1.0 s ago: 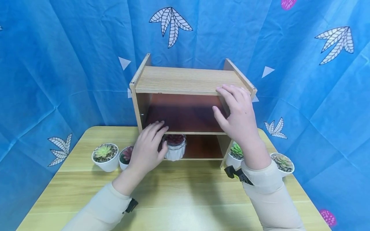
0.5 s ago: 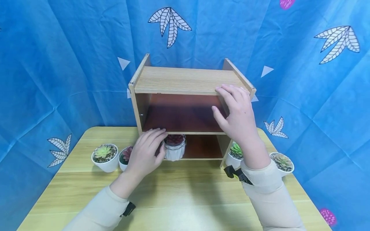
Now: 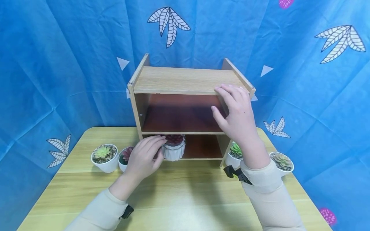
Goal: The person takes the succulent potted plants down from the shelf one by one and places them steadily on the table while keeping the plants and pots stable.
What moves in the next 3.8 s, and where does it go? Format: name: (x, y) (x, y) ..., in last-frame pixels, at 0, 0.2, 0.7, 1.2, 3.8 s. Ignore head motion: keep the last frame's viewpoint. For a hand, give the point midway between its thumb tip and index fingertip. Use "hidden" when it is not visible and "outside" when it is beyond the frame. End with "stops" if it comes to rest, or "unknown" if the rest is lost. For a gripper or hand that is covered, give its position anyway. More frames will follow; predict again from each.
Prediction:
left hand: (160, 146) (160, 145) (166, 142) (169, 141) (166, 146)

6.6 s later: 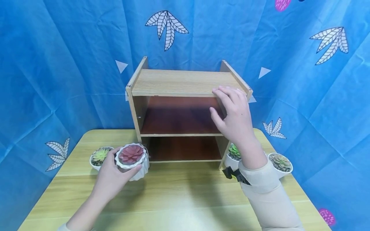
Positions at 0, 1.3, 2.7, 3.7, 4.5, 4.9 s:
red succulent in white ribbed pot: (132, 160) (95, 152) (63, 155) (69, 160) (73, 164) (75, 166)
left hand: (127, 157) (85, 149) (54, 154) (59, 159) unknown

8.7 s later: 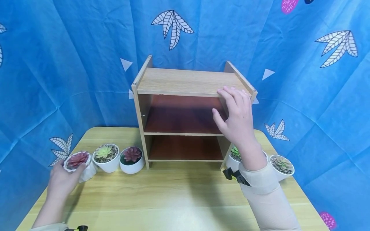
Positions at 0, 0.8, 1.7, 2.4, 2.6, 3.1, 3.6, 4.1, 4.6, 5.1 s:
left hand: (69, 163) (72, 151) (96, 134) (115, 126) (120, 124) (134, 119) (137, 116) (144, 119) (156, 117) (163, 114)

